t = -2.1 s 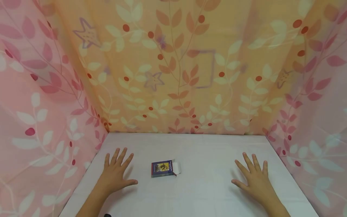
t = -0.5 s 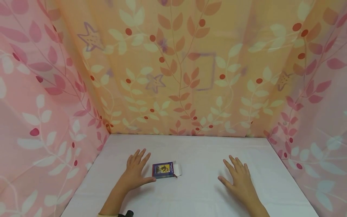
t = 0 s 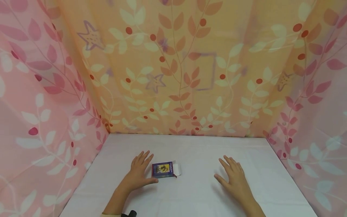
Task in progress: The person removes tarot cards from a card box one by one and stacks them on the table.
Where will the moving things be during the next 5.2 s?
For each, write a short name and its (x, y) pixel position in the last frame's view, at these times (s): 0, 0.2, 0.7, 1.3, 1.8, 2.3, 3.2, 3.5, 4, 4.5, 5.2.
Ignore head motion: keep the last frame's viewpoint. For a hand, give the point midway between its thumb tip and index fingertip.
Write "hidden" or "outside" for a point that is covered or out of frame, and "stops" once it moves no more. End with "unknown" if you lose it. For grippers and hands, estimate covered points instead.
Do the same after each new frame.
purple tarot card box: (163, 169) (163, 169) (163, 169) (163, 169) (163, 169) (163, 169) (171, 173) stops
left hand: (154, 169) (156, 169) (160, 169) (161, 171) (159, 171) (160, 172) (166, 177) stops
right hand: (217, 169) (215, 167) (206, 165) (195, 164) (188, 165) (188, 165) (185, 170) (185, 171) (184, 172) (185, 173) (187, 171)

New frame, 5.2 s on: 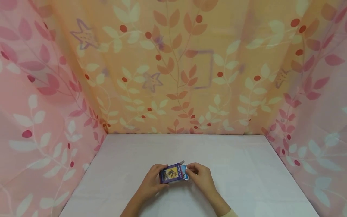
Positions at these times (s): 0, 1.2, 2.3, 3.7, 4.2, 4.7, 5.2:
blue illustrated tarot card: (185, 172) (193, 161) (200, 158) (197, 160) stops
right hand: (185, 170) (202, 154) (200, 146) (194, 151) stops

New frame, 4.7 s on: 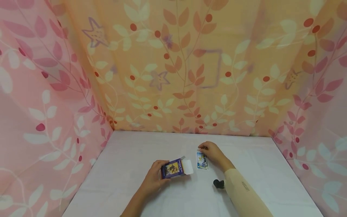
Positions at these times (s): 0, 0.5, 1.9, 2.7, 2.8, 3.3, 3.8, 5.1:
right hand: (199, 150) (199, 151) (192, 165) (186, 169) (186, 169) (184, 170) (184, 170) (188, 167)

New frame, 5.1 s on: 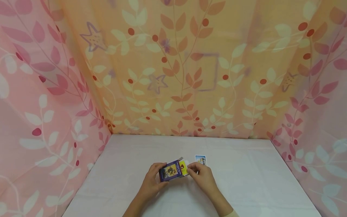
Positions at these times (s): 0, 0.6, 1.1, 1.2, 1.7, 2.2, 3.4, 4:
yellow tarot card with a standing figure: (183, 168) (185, 165) (187, 164) (188, 163) (191, 162) (194, 163) (202, 161) (201, 160)
right hand: (187, 170) (191, 165) (196, 162) (197, 161) (202, 158) (205, 157) (209, 151) (206, 149)

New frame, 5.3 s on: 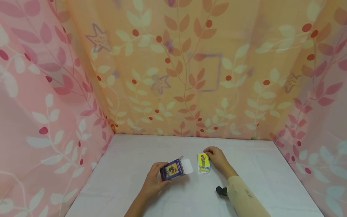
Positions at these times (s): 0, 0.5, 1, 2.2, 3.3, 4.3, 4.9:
right hand: (205, 153) (204, 155) (204, 155) (202, 158) (189, 170) (185, 173) (185, 174)

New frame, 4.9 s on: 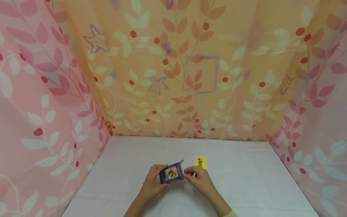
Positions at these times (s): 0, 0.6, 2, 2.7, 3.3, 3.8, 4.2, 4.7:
tarot card with pale sky and green ground: hidden hidden (183, 170) (185, 169) (185, 168) (186, 166) (188, 164) (191, 160)
right hand: (183, 175) (183, 175) (186, 172) (189, 169) (190, 167) (194, 164) (198, 162) (202, 156)

